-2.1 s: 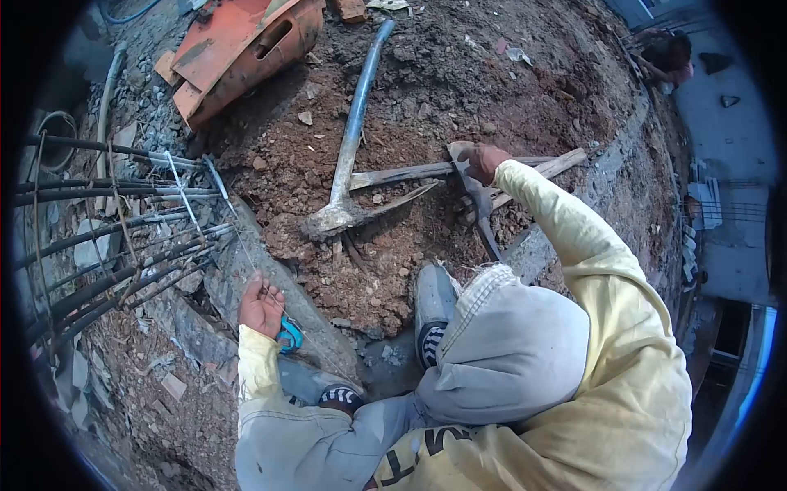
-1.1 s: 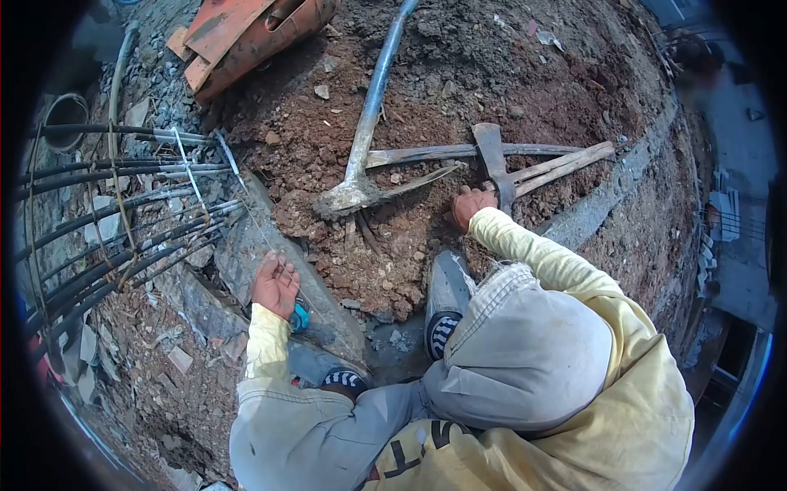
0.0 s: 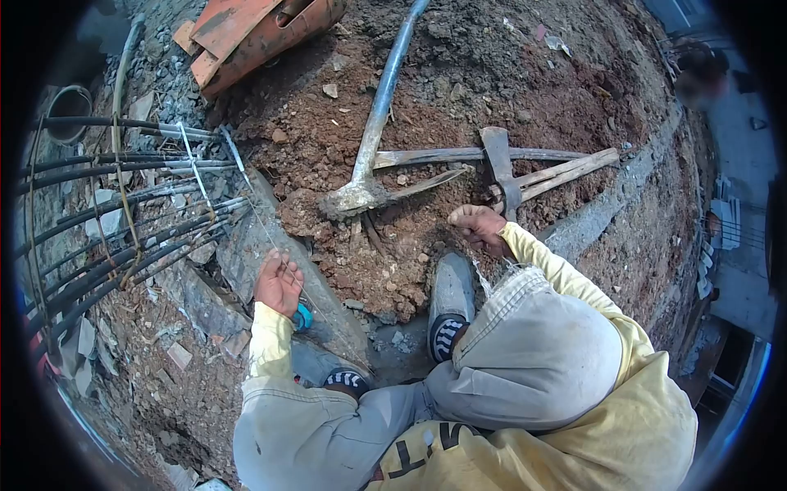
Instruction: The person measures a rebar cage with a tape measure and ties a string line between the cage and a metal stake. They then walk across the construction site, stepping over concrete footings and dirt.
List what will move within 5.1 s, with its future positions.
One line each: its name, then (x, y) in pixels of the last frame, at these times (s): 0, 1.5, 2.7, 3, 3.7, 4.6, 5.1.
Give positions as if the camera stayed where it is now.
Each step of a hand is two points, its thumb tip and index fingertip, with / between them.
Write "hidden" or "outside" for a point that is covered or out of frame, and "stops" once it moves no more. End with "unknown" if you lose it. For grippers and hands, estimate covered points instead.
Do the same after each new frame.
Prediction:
thin string line: (278, 252) (261, 242) stops
left hand: (275, 256)/(276, 250) (239, 218)/(244, 216) (238, 208)/(237, 211) (238, 209)/(236, 211) (232, 207)/(236, 205) stops
right hand: (453, 219)/(458, 224) (254, 213)/(256, 215) (245, 188)/(253, 186) (240, 188)/(247, 185) (233, 182)/(232, 181) (233, 178)/(234, 177) (225, 191)/(235, 184)

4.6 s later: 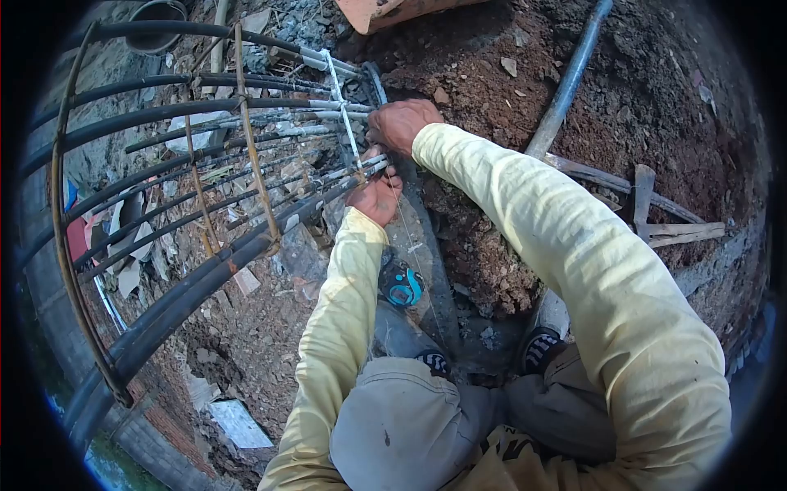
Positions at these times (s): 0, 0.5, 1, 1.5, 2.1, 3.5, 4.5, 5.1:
left hand: (369, 158)/(375, 150) (364, 162)/(368, 154) (366, 158)/(370, 151) (368, 161)/(368, 157) (380, 173)/(377, 173) (377, 182)/(383, 185) (389, 164)/(381, 153) (389, 183)/(379, 174)
right hand: (384, 132)/(383, 130) (372, 146)/(384, 139) (382, 138)/(395, 140) (393, 147)/(406, 150) (396, 154)/(401, 161) (394, 165)/(402, 168) (406, 131)/(425, 143) (393, 162)/(401, 165)

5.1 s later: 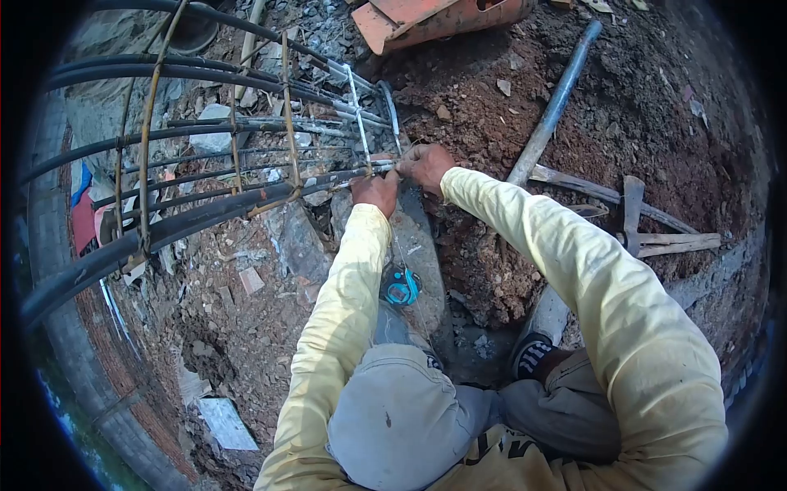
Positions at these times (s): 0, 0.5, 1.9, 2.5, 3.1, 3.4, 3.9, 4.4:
left hand: (396, 186)/(388, 178) (393, 170)/(387, 162) (395, 170)/(391, 165) (396, 173)/(392, 166) (372, 164)/(382, 162) (374, 156)/(381, 159) (376, 156)/(380, 157) (373, 162)/(377, 159)
right hand: (401, 167)/(407, 170) (398, 161)/(405, 160) (398, 157)/(405, 151) (394, 155)/(399, 164) (392, 153)/(394, 156) (392, 154)/(396, 156) (388, 148)/(390, 152) (386, 149)/(389, 153)

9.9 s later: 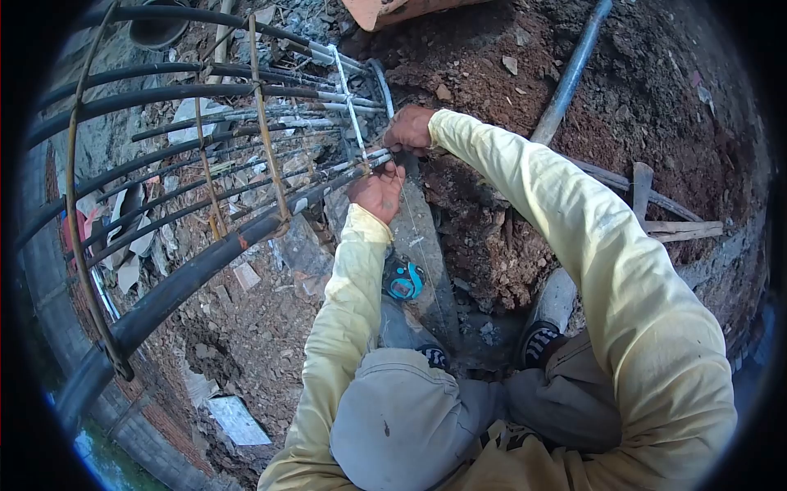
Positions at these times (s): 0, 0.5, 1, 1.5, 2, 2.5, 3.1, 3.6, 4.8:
left hand: (371, 158)/(376, 155) (389, 166)/(387, 161) stops
right hand: (388, 146)/(401, 149) (394, 152)/(400, 151) (401, 148)/(404, 151) (397, 149)/(387, 137) (395, 151)/(405, 157) (390, 149)/(391, 147) (393, 146)/(388, 140) (386, 141)/(388, 144) (373, 125)/(375, 132)

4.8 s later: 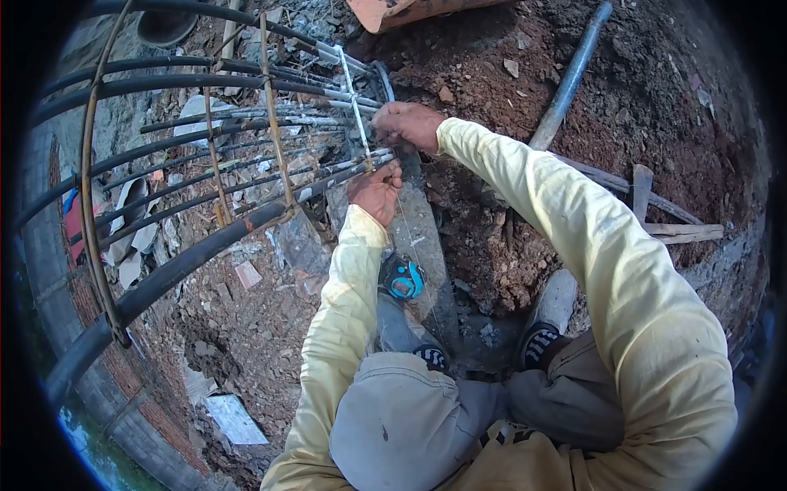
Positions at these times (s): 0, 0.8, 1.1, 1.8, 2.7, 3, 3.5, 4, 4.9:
left hand: (390, 167)/(389, 160) (372, 158)/(381, 152) (376, 142)/(385, 141) (377, 143)/(380, 147) (375, 149)/(384, 154) (375, 148)/(384, 153) (373, 151)/(383, 151) (374, 150)/(386, 153) (374, 160)/(386, 158)
right hand: (376, 124)/(379, 132) (397, 149)/(402, 147) (395, 150)/(405, 147) (408, 153)/(409, 146) (416, 142)/(418, 142) (439, 140)/(435, 133) (405, 149)/(402, 142) (396, 145)/(399, 141) (396, 144)/(390, 140)

